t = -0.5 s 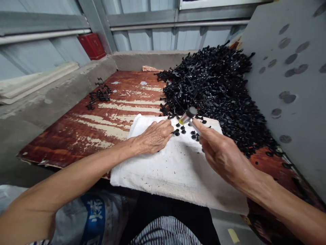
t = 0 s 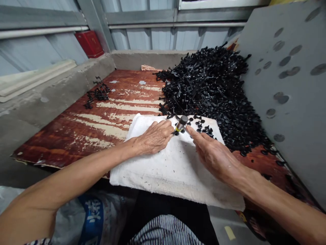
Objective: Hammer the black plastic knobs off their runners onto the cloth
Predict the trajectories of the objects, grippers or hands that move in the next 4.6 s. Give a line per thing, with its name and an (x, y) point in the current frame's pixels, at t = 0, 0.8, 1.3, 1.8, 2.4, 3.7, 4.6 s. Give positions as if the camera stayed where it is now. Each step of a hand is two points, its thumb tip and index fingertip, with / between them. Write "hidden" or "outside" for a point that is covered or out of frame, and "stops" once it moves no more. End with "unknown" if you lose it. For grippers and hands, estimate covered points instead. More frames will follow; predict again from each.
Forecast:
small mallet with yellow tip and black handle: (200, 142) (202, 158) (213, 163) (216, 173) (219, 174) (218, 166) (217, 167)
black plastic branched runner: hidden hidden (169, 113) (194, 160) (182, 140) (173, 123) (173, 123)
right hand: (200, 146)/(185, 126) (201, 149)/(196, 140) (208, 150)/(203, 148) (204, 152)/(206, 153) (209, 152)/(210, 152) (210, 150)/(210, 151) (215, 149)/(209, 150)

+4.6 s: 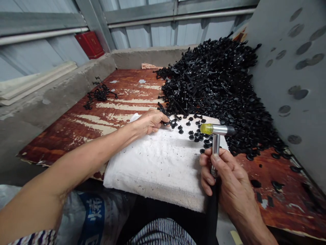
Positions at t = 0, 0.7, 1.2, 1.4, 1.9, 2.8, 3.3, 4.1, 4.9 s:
small mallet with yellow tip and black handle: (214, 174) (209, 133) (197, 130) (200, 128) (201, 137) (215, 163) (214, 174) (213, 172) (214, 139)
black plastic branched runner: (170, 123) (170, 124) (169, 125) (169, 125) (169, 125) (171, 132) stops
left hand: (170, 123)/(166, 119) (168, 123)/(166, 119) (168, 123)/(167, 121) (168, 123)/(166, 122) (174, 118)/(173, 117) (172, 124)/(172, 128) (174, 126)/(173, 131) (175, 125)/(173, 130) (172, 126)/(170, 130)
right hand: (211, 153)/(207, 154) (202, 127)/(190, 105) (192, 129)/(180, 113) (195, 126)/(184, 108) (184, 118)/(185, 122) (201, 140)/(207, 143) (203, 156)/(205, 158) (204, 156)/(205, 158) (207, 132)/(197, 109)

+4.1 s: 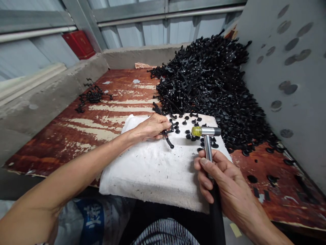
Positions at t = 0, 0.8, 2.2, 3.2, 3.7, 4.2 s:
small mallet with yellow tip and black handle: (211, 172) (210, 138) (216, 164) (213, 169) (213, 169) (215, 151)
black plastic branched runner: (168, 134) (168, 133) (165, 128) (167, 129) stops
left hand: (170, 125)/(169, 131) (168, 126)/(166, 130) (170, 121)/(166, 123) (171, 124)/(167, 122) (172, 125)/(168, 121) (170, 124)/(166, 119)
right hand: (200, 157)/(202, 158) (203, 131)/(191, 108) (207, 140)/(205, 122) (207, 149)/(208, 133) (208, 149)/(208, 133) (205, 147)/(195, 122)

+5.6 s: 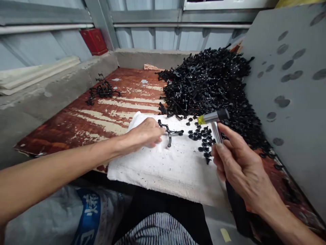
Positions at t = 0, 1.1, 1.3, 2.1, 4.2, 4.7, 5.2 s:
small mallet with yellow tip and black handle: (223, 157) (222, 170) (223, 170) (223, 170) (226, 154) (220, 166) (223, 169)
black plastic branched runner: (169, 132) (170, 132) (171, 133) (171, 134) (173, 136) (118, 90) (118, 90)
left hand: (165, 129)/(162, 129) (182, 128)/(181, 131) (187, 131)/(183, 129) (185, 133)/(182, 129) (180, 132)/(179, 128) (159, 109)/(163, 106) (162, 113)/(164, 108)
right hand: (216, 146)/(214, 127) (226, 155)/(228, 141) (226, 155)/(229, 141) (226, 155)/(229, 141) (220, 148)/(210, 128) (217, 156)/(215, 142) unknown

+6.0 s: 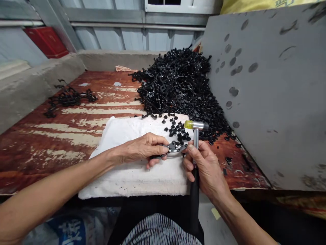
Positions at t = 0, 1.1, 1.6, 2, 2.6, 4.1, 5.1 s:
small mallet with yellow tip and black handle: (195, 163) (195, 164) (195, 160) (195, 160) (195, 160) hidden (190, 143)
black plastic branched runner: (172, 149) (160, 139) (157, 136) (157, 137) (157, 137) (156, 135) (154, 133)
left hand: (174, 150)/(168, 155) (165, 130)/(162, 137) (162, 129)/(159, 134) (162, 129)/(159, 133) (160, 129)/(158, 134) (160, 130)/(154, 134) (158, 132)/(155, 134)

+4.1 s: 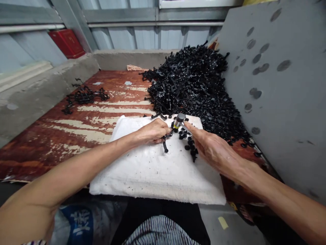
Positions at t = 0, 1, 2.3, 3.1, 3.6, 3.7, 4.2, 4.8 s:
small mallet with yellow tip and black handle: hidden (205, 149) (213, 154) (221, 162) (223, 171) stops
black plastic branched runner: (166, 137) (165, 136) (175, 141) (174, 140) (172, 139) stops
left hand: (170, 132)/(165, 137) (169, 135)/(166, 137) (178, 142)/(175, 139) (175, 138)/(174, 135) (174, 136)/(173, 135) stops

